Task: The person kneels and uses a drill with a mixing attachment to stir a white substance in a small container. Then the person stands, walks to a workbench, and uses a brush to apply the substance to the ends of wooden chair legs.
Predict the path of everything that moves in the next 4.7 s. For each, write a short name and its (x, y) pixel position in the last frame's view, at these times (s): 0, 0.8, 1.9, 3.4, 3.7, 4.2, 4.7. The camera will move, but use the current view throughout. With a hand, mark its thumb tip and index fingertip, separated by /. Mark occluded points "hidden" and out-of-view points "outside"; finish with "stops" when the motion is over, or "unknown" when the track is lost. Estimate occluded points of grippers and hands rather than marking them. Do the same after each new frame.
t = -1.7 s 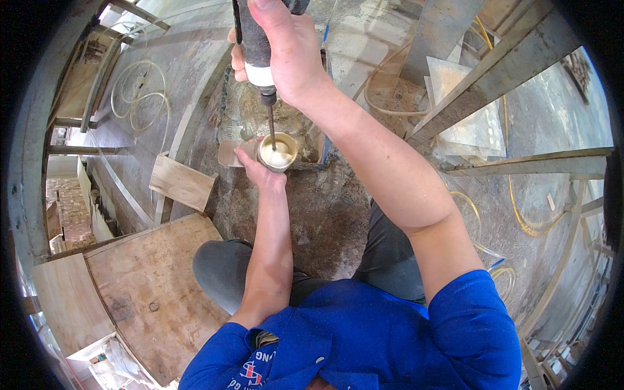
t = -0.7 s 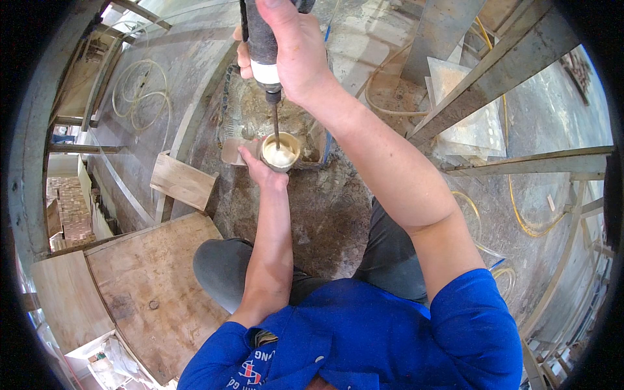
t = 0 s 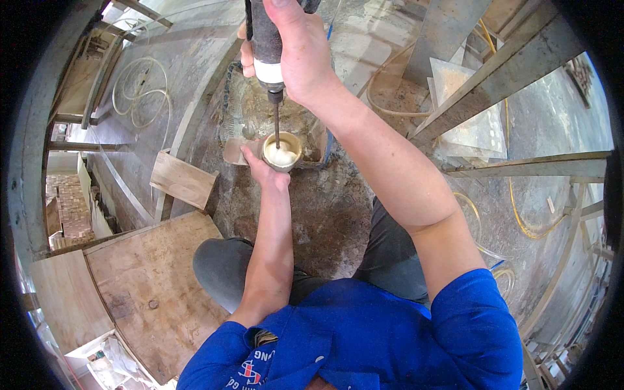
black pneumatic drill with mixing rod: (267, 50) (249, 58) (267, 49) stops
right hand: outside/(250, 29) (251, 3)/(239, 38) outside/(249, 30) outside/(249, 29) outside/(248, 27) stops

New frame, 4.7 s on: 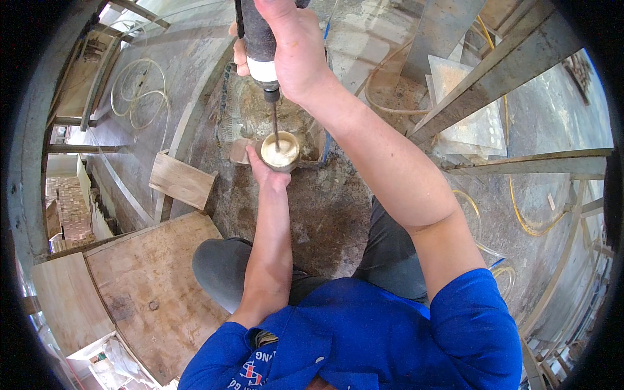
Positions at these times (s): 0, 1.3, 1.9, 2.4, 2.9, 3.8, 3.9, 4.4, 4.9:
small cup of white glue: (280, 152) (293, 152) (294, 155) (295, 155) (293, 151) (276, 152) (275, 152) (278, 150) (280, 150)
left hand: (245, 146)/(268, 135) (278, 144)/(291, 134) (282, 143)/(296, 134) (283, 143)/(297, 133) (266, 140)/(288, 131) (235, 149)/(254, 135) (235, 149)/(253, 134) (239, 144)/(254, 131) (245, 142)/(262, 133)
right hand: outside/(241, 28) outside/(243, 34) outside/(241, 33) outside/(242, 31) outside/(248, 30) outside/(245, 28) outside/(243, 26) outside/(239, 33) outside/(233, 47)

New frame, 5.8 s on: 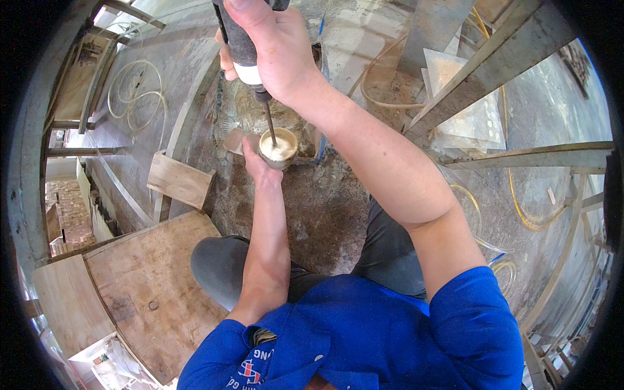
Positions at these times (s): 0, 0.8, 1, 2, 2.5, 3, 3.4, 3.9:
black pneumatic drill with mixing rod: (244, 54) (241, 54) (243, 53) (247, 52) (251, 49) stops
left hand: (243, 139)/(259, 133) (246, 139)/(264, 133) (249, 140)/(266, 134) (259, 141)/(274, 133) (257, 140)/(273, 133) (248, 140)/(265, 133) stops
right hand: outside/(226, 48) outside/(226, 46) outside/(228, 49) outside/(236, 50) outside/(234, 33) stops

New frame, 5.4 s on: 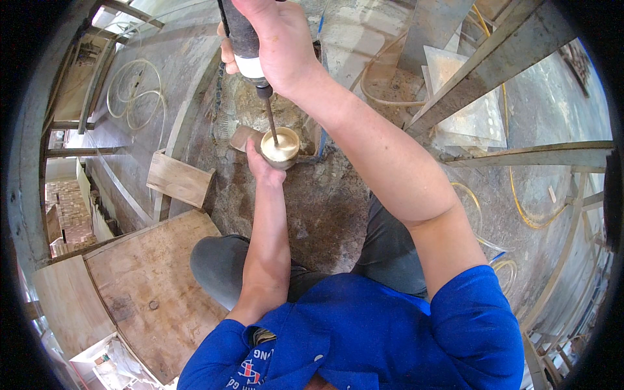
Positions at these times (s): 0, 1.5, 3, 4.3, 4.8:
black pneumatic drill with mixing rod: (245, 46) (252, 37) (270, 33) (273, 29) (274, 25)
small cup of white glue: (280, 148) (278, 163) (271, 169) (266, 165) (266, 164)
left hand: (249, 137)/(266, 130) (266, 150)/(281, 146) (257, 148)/(273, 150) (254, 140)/(268, 144) (254, 140)/(269, 146)
right hand: outside/(230, 29) outside/(237, 22) outside/(250, 27) outside/(259, 9) outside/(265, 4)

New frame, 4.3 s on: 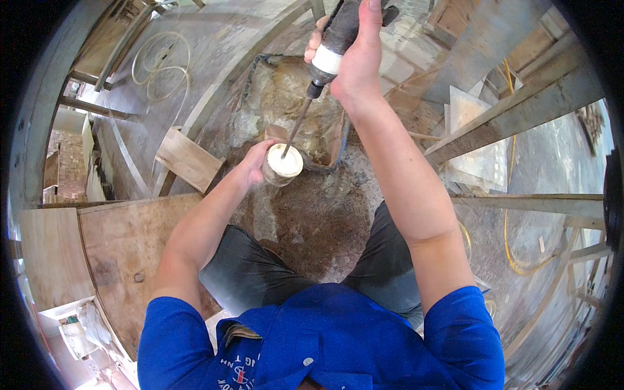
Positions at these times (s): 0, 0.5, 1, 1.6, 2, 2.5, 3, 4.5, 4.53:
small cup of white glue: (282, 165) (282, 164) (283, 163) (282, 162) (281, 157) (283, 153) stops
left hand: (275, 139)/(289, 146) (276, 138)/(289, 147) (276, 135)/(291, 146) (275, 136)/(289, 144) (266, 132)/(280, 135) (260, 129)/(275, 132) stops

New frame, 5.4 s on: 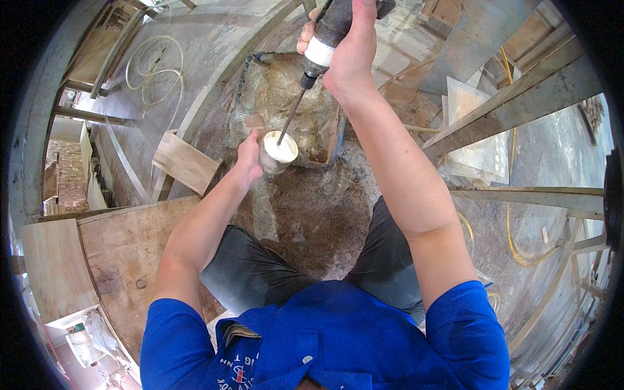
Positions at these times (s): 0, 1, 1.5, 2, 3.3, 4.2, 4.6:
black pneumatic drill with mixing rod: (330, 32) (337, 24) (344, 19) (336, 27) (307, 36) (321, 33) (311, 32)
small cup of white glue: (279, 151) (286, 149) (313, 141) (313, 135) (319, 133) (315, 135) (313, 138)
left hand: (254, 130)/(272, 132) (261, 127)/(280, 128) (275, 131)/(292, 126) (271, 129)/(293, 119) (277, 128)/(295, 118) (271, 129)/(289, 119) (267, 130)/(286, 119)
right hand: outside/(325, 13) outside/(317, 12) outside/(322, 22) outside/(310, 23) (358, 12)/(280, 32) (354, 17)/(288, 29) (315, 31)/(274, 39)

